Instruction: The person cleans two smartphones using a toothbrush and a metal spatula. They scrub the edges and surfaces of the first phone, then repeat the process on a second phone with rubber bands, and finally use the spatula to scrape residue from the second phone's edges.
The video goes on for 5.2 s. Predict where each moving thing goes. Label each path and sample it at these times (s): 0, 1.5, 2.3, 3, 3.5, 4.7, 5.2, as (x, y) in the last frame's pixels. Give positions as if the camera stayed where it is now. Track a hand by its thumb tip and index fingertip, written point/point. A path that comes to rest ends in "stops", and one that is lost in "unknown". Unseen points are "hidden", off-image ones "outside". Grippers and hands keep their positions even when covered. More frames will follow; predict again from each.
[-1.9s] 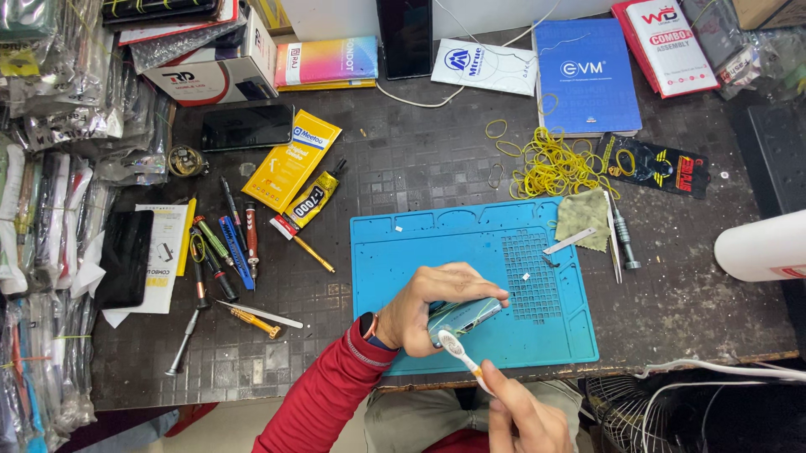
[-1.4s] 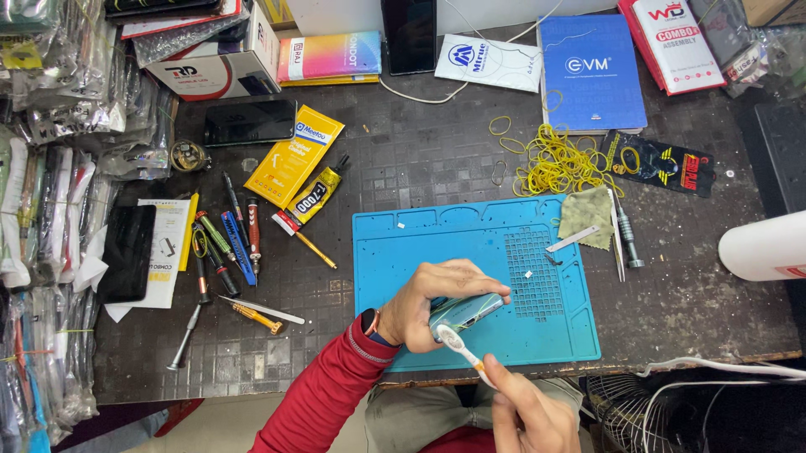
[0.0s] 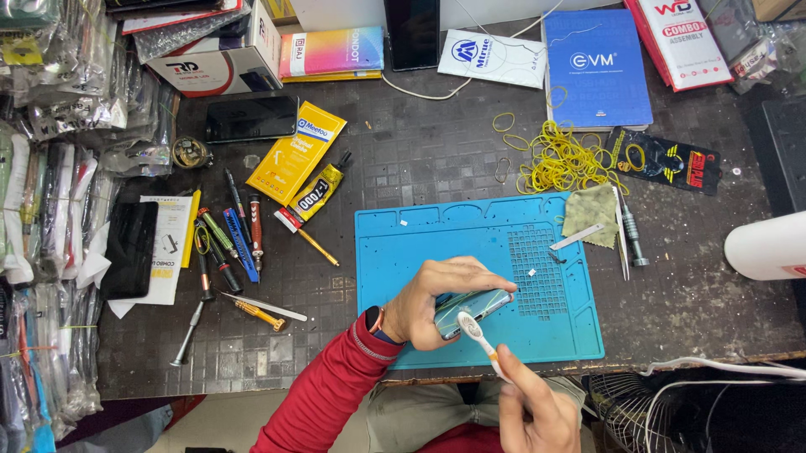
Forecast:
teal smartphone wrapped in rubber bands: (471, 308) (471, 309) (459, 296) (456, 296) (459, 303) (459, 295) (464, 297)
white and orange toothbrush: (499, 361) (498, 361) (565, 302) (718, 227) (687, 193) stops
long metal tweezers (spatula-like): (621, 233) (621, 233) (621, 233) (621, 233) (621, 233) (652, 255) (608, 311)
left hand: (463, 332)/(507, 285) (465, 333)/(508, 284) (452, 316)/(492, 270) (470, 333)/(492, 269) (467, 335)/(504, 275) (465, 334)/(503, 272) (455, 346)/(507, 267)
right hand: (510, 382)/(508, 348) (512, 388)/(504, 352) (547, 360)/(559, 307) (666, 247)/(719, 222) (618, 258)/(636, 253) (625, 286)/(628, 276) (550, 322)/(561, 306)

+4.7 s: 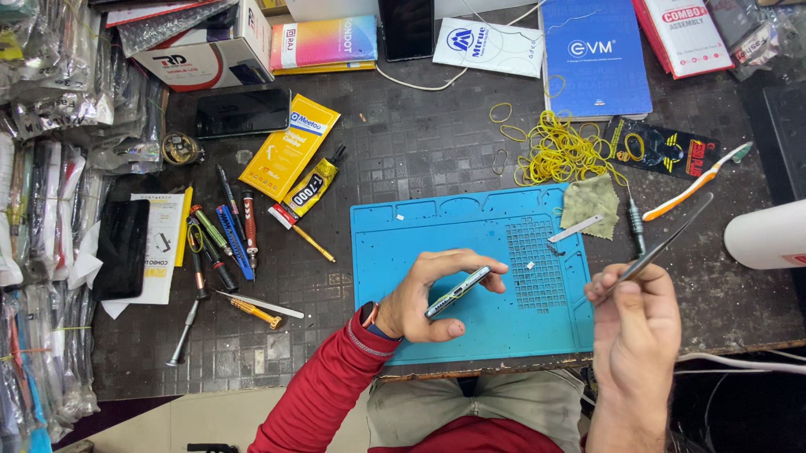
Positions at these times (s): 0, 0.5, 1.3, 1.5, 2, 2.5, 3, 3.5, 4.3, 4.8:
teal smartphone wrapped in rubber bands: (456, 292) (462, 294) (462, 295) (460, 296) (444, 308) (455, 298) (456, 298) (455, 293) stops
long metal tweezers (spatula-like): (655, 250) (610, 311) (545, 314) (518, 315) (476, 290) (520, 302) (507, 306) (477, 309) (502, 296) (488, 311)
left hand: (463, 331)/(501, 268) (452, 345)/(505, 263) (457, 353)/(506, 266) (458, 352)/(504, 266) (462, 352)/(499, 269) (459, 355)/(503, 269) (460, 352)/(502, 267) (462, 350)/(501, 266) (462, 341)/(500, 264) (466, 339)/(502, 262)
right hand: (625, 281)/(628, 271) (549, 319)/(560, 303) (483, 317)/(498, 297) (473, 320)/(475, 299) (461, 313)/(462, 298) (466, 311)/(468, 300) (463, 316)/(464, 304) (454, 319)/(459, 306) (460, 309)/(460, 297) (451, 311)/(455, 299)

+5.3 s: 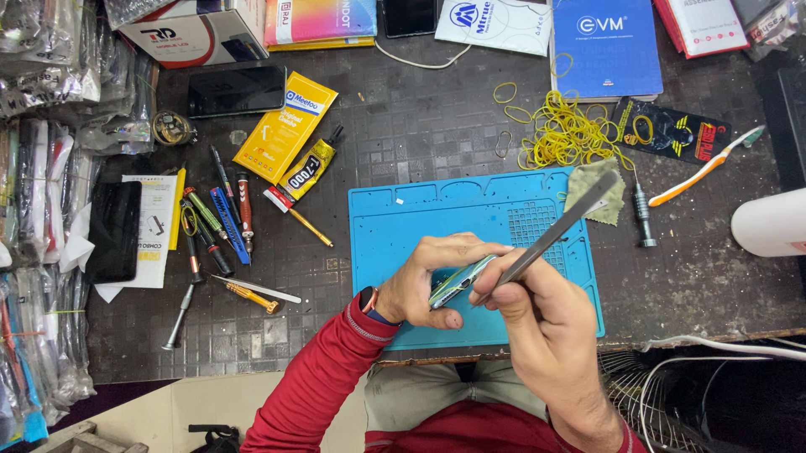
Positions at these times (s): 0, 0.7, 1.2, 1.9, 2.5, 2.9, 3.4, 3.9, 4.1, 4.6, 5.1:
teal smartphone wrapped in rubber bands: (461, 281) (457, 273) (457, 284) (440, 293) (434, 294) (457, 290) (453, 293) (452, 292) (456, 287) (472, 289) (470, 290)
long metal tweezers (spatula-like): (548, 238) (484, 311) (519, 245) (487, 293) (475, 287) (569, 270) (541, 272) (543, 277) (553, 278) (593, 368) (593, 298)
left hand: (462, 330)/(502, 249) (465, 323)/(501, 248) (463, 328)/(505, 258) (461, 328)/(503, 264) (460, 322)/(498, 267) (459, 329)/(501, 269) (462, 329)/(502, 276) (463, 327)/(502, 272) (468, 324)/(504, 269) (472, 338)/(512, 270) (471, 342)/(508, 274)
right hand: (493, 284)/(481, 280) (451, 300)/(449, 287) (477, 296)/(467, 301) (450, 305)/(450, 295) (453, 300)/(451, 296) (497, 287)/(490, 281) (483, 286)/(483, 273) (482, 289)/(485, 275) (486, 285)/(492, 271) (527, 296)/(538, 287) (505, 299)/(509, 285)

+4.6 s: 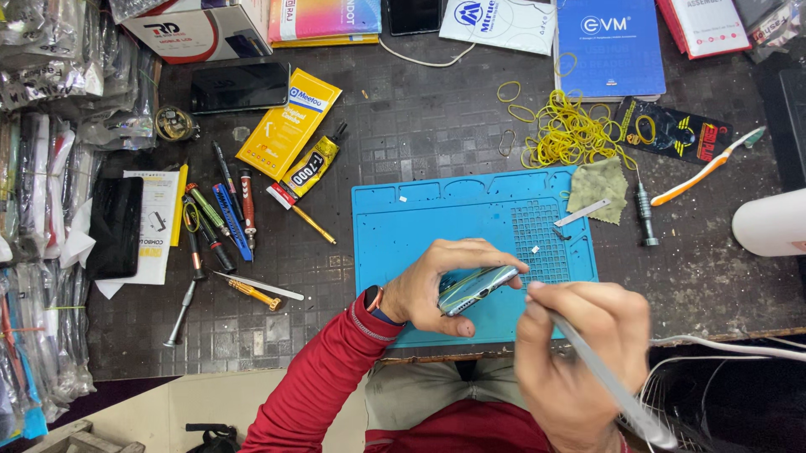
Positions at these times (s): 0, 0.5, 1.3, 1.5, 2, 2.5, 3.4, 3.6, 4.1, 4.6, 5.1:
teal smartphone wrapped in rubber bands: (476, 288) (473, 289) (474, 293) (472, 293) (470, 295) (466, 289) (466, 284) (466, 281) (469, 279) (474, 302) (471, 304)
long metal tweezers (spatula-like): (598, 367) (597, 298) (589, 290) (581, 288) (572, 287) (507, 319) (436, 370) (455, 369) (622, 354) (593, 321) (589, 322)
left hand: (475, 337)/(516, 270) (474, 342)/(512, 274) (477, 344)/(510, 277) (477, 343)/(513, 274) (476, 345)/(509, 279) (473, 322)/(505, 264) (481, 317)/(504, 266) (484, 315)/(503, 260) (443, 328)/(510, 257) (454, 350)/(514, 275) (455, 351)/(511, 276)
right hand: (532, 296)/(543, 286) (509, 299)/(514, 285) (507, 296)/(508, 282) (503, 296)/(506, 284) (497, 297)/(501, 285) (476, 297)/(482, 283) (463, 332)/(435, 306) (463, 331)/(450, 310) (530, 323)/(536, 304) (501, 312)/(507, 305) (497, 310)/(504, 304)

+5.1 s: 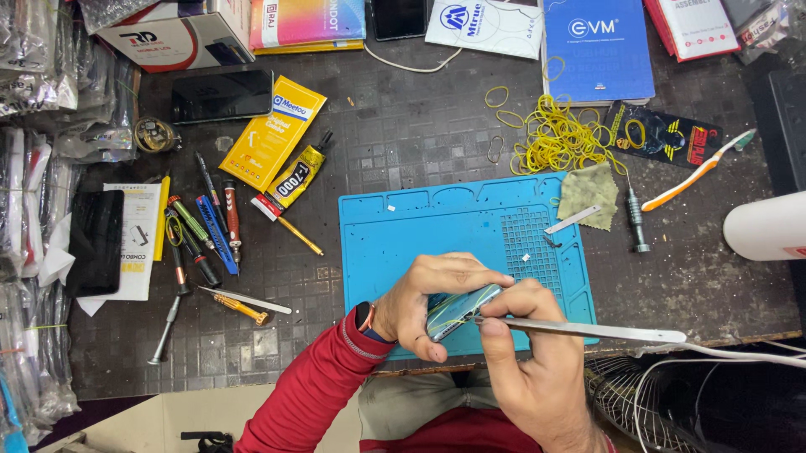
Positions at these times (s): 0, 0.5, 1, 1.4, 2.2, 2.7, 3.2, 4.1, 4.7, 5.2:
teal smartphone wrapped in rubber bands: (461, 311) (457, 313) (454, 301) (461, 298) (437, 261) (423, 250) (427, 247) (425, 247) (428, 247) (429, 252)
long metal tweezers (spatula-like): (579, 330) (552, 307) (479, 358) (420, 386) (547, 360) (553, 330) (541, 318) (532, 320) (488, 364) (500, 356)
left hand: (444, 361)/(501, 281) (444, 363)/(499, 284) (440, 348)/(496, 271) (434, 355)/(499, 273) (381, 228)/(466, 217) (355, 200)/(435, 195) (360, 200)/(436, 194) (358, 200)/(434, 197) (364, 201)/(431, 197) (370, 202)/(436, 202)
right hand: (486, 318)/(493, 312) (479, 315)/(493, 314) (461, 318)/(463, 300) (447, 337)/(430, 312) (480, 328)/(489, 313) (505, 316)/(509, 306) (493, 307)/(500, 299) (483, 306)/(488, 301) (475, 321)/(471, 315) (485, 314)/(478, 316)

